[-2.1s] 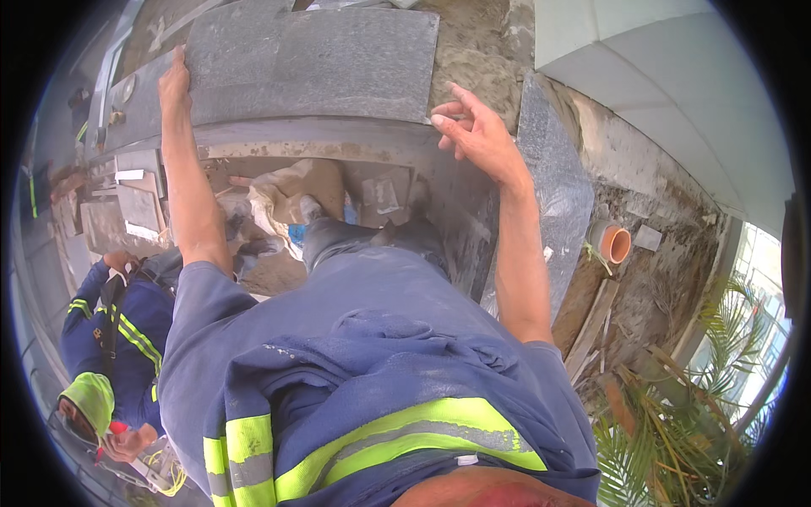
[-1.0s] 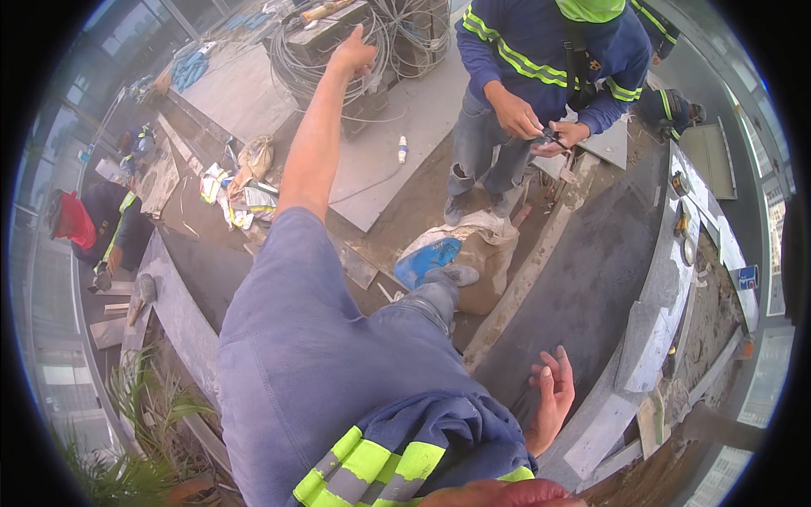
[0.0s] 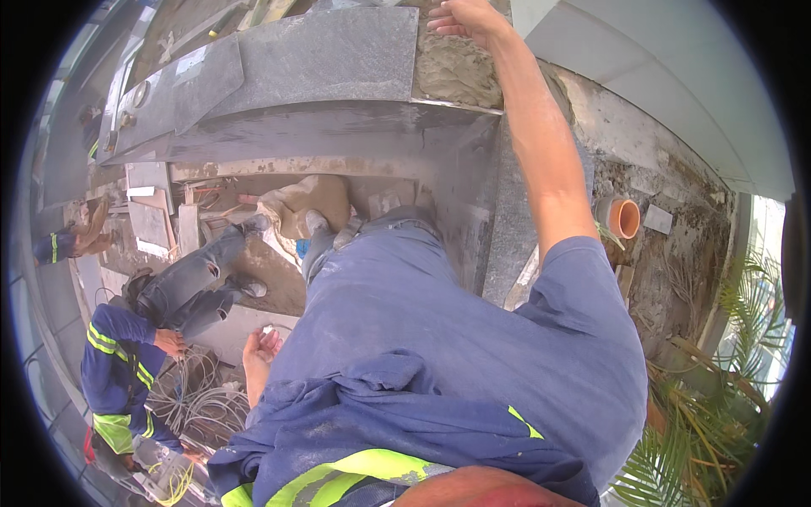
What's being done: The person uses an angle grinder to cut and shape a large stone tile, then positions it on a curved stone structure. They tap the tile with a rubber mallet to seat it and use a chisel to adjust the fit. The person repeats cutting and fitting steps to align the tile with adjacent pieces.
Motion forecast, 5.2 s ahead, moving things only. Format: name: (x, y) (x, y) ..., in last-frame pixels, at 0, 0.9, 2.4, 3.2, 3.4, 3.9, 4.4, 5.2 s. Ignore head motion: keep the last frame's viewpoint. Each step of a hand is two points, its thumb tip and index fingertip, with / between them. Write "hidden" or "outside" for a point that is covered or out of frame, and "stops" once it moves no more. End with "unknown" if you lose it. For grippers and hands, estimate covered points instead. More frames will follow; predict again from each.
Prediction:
orange angle grinder: hidden hidden (254, 117) (406, 30) (416, 28) (406, 34) (395, 50) (389, 52)
left hand: (252, 334)/(260, 328) (193, 385)/(205, 401) (207, 84)/(255, 60) (427, 21)/(428, 31) (397, 76)/(388, 94) (391, 85)/(395, 93) outside outside/(414, 2)
right hand: (437, 7)/(430, 3) (228, 127)/(239, 122) (276, 210)/(297, 160) (375, 103)/(401, 90) (378, 101)/(405, 89) (366, 104)/(406, 87) (359, 113)/(388, 102) (356, 108)/(389, 95)

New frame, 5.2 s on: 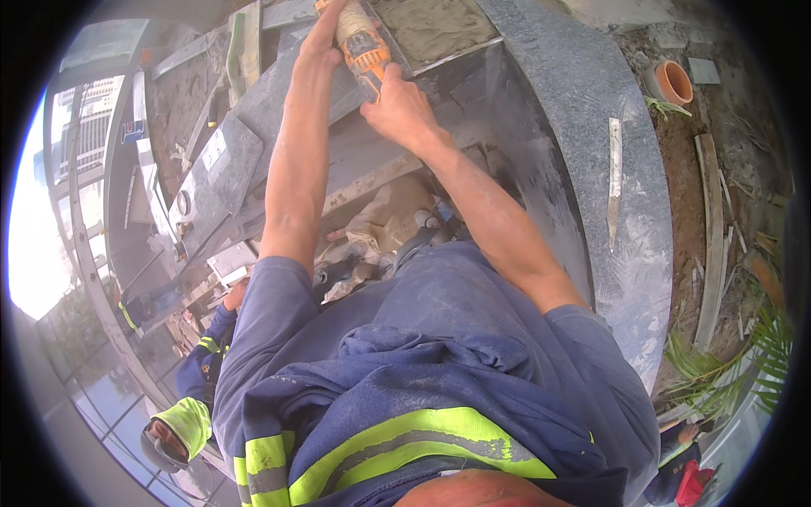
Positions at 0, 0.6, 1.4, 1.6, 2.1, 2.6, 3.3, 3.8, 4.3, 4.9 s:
orange angle grinder: (362, 46) (363, 49) (366, 49) (363, 49) (367, 47) (372, 56) (375, 65) (366, 53) (377, 66) (375, 65)
left hand: outside outside (350, 8)/(361, 13) (348, 7)/(357, 11) (351, 9)/(357, 17) (357, 18)/(361, 24) (360, 22)/(364, 30) (351, 11)/(359, 15) (361, 24)/(363, 29) (360, 23)/(362, 28)
right hand: (370, 107)/(392, 79) (372, 115)/(396, 83) (380, 119)/(403, 86) (370, 119)/(394, 91) (379, 122)/(404, 90) (383, 132)/(409, 100) (393, 142)/(411, 110) (388, 125)/(405, 92) (395, 144)/(412, 111) (391, 144)/(410, 113)

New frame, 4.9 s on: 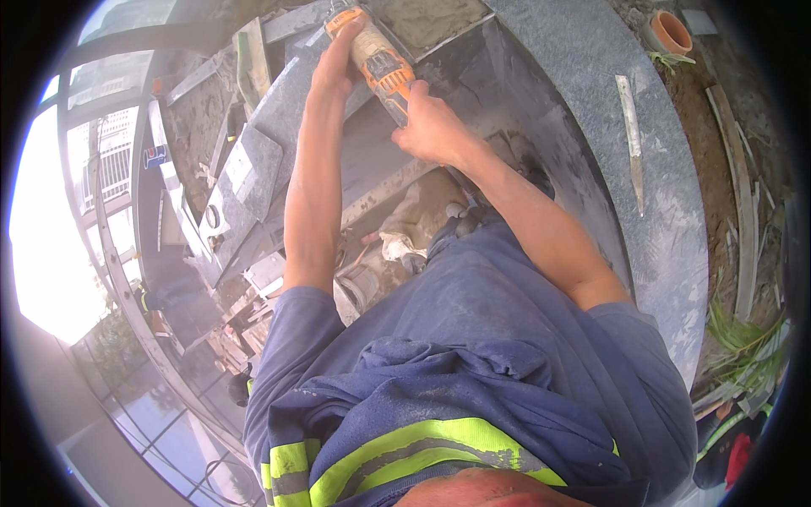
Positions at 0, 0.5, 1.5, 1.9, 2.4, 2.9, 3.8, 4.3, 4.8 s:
orange angle grinder: (378, 60) (377, 59) (388, 74) (388, 68) (389, 70) (394, 78) (392, 78) (401, 85) (405, 91)
left hand: (356, 22)/(361, 28) (356, 22)/(360, 30) (365, 35)/(367, 44) (365, 31)/(368, 39) (368, 31)/(368, 41) (372, 37)/(373, 47) (372, 38)/(375, 47) (377, 42)/(383, 48) (381, 44)/(387, 49)
right hand: (404, 131)/(420, 101) (402, 128)/(417, 97) (415, 146)/(428, 115) (415, 141)/(430, 109) (416, 143)/(430, 111) (423, 151)/(435, 119) (421, 152)/(433, 119) (427, 162)/(440, 130) (433, 169)/(446, 136)

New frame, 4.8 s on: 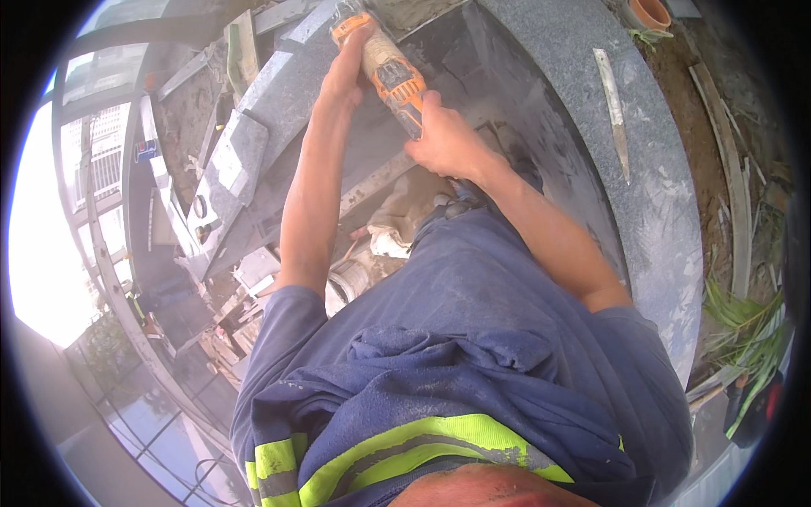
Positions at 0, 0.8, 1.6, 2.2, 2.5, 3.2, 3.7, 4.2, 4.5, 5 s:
orange angle grinder: (389, 68) (391, 71) (390, 73) (393, 74) (394, 77) (399, 82) (381, 65) (296, 106) (283, 181) (354, 263)
left hand: (366, 26)/(373, 33) (370, 30)/(376, 39) (369, 32)/(372, 42) (374, 33)/(380, 41) (375, 34)/(382, 42) (380, 39)/(385, 47) (350, 31)/(363, 34) (290, 101)/(299, 92) (272, 187)/(269, 164) (347, 240)/(358, 246)
right hand: (415, 141)/(429, 110) (415, 147)/(431, 117) (415, 145)/(427, 111) (421, 151)/(433, 118) (419, 152)/(434, 120) (424, 155)/(439, 124) (422, 145)/(433, 108) (365, 154)/(364, 132) (344, 174)/(356, 176) (386, 228)/(380, 218)

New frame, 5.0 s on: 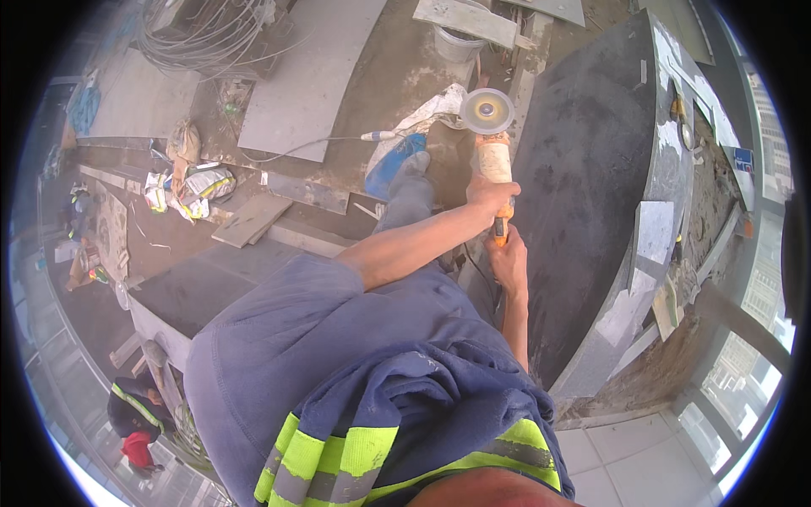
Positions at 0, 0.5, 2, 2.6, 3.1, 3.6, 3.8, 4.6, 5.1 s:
orange angle grinder: (493, 162) (409, 104) (417, 99) stops
small gray stone tile: (651, 247) (651, 247) (651, 247) (643, 243) (601, 394) (560, 419) (554, 416) (545, 406) (551, 410)
left hand: (516, 188)/(499, 178) (419, 107)/(410, 112) (441, 139)/(437, 139) (641, 183)/(641, 167) (606, 373)/(609, 361) (547, 404)/(537, 399) (537, 401)/(527, 397) (584, 393)/(591, 386) (585, 386)/(590, 385)
right hand: (487, 237)/(496, 228) (454, 208)/(459, 209) (582, 269)/(576, 262) (631, 278)/(629, 278) (628, 414)/(613, 412) (598, 410)/(578, 412) (590, 406)/(571, 408) (588, 402)/(575, 402) (530, 407)/(538, 417)

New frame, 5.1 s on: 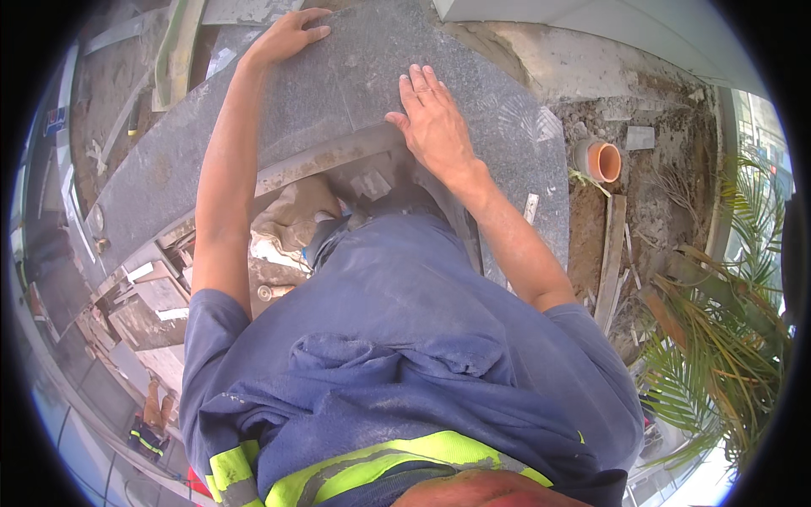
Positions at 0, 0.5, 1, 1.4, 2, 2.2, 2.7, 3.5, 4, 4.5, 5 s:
small gray stone tile: (380, 66) (386, 65) (385, 54) (389, 59) (393, 58) (394, 56) (372, 47) (378, 62) (377, 68) (388, 49) (392, 49)
left hand: (327, 28)/(328, 13) (328, 32)/(326, 16) outside (370, 14)/(369, 1) (370, 18)/outside (369, 21)/outside (346, 7)/(329, 17) (334, 19)/(332, 20) (336, 22)/(337, 17) (335, 12)/(334, 12) (369, 9)/(359, 8)
right hand: (390, 114)/(404, 79) (392, 115)/(404, 81) (396, 113)/(407, 79) (388, 119)/(400, 86) (371, 104)/(375, 94) (342, 64)/(347, 75) (349, 65)/(360, 77) (368, 0)/(385, 24) (349, 11)/(369, 29) (333, 75)/(351, 87) (353, 67)/(366, 80)

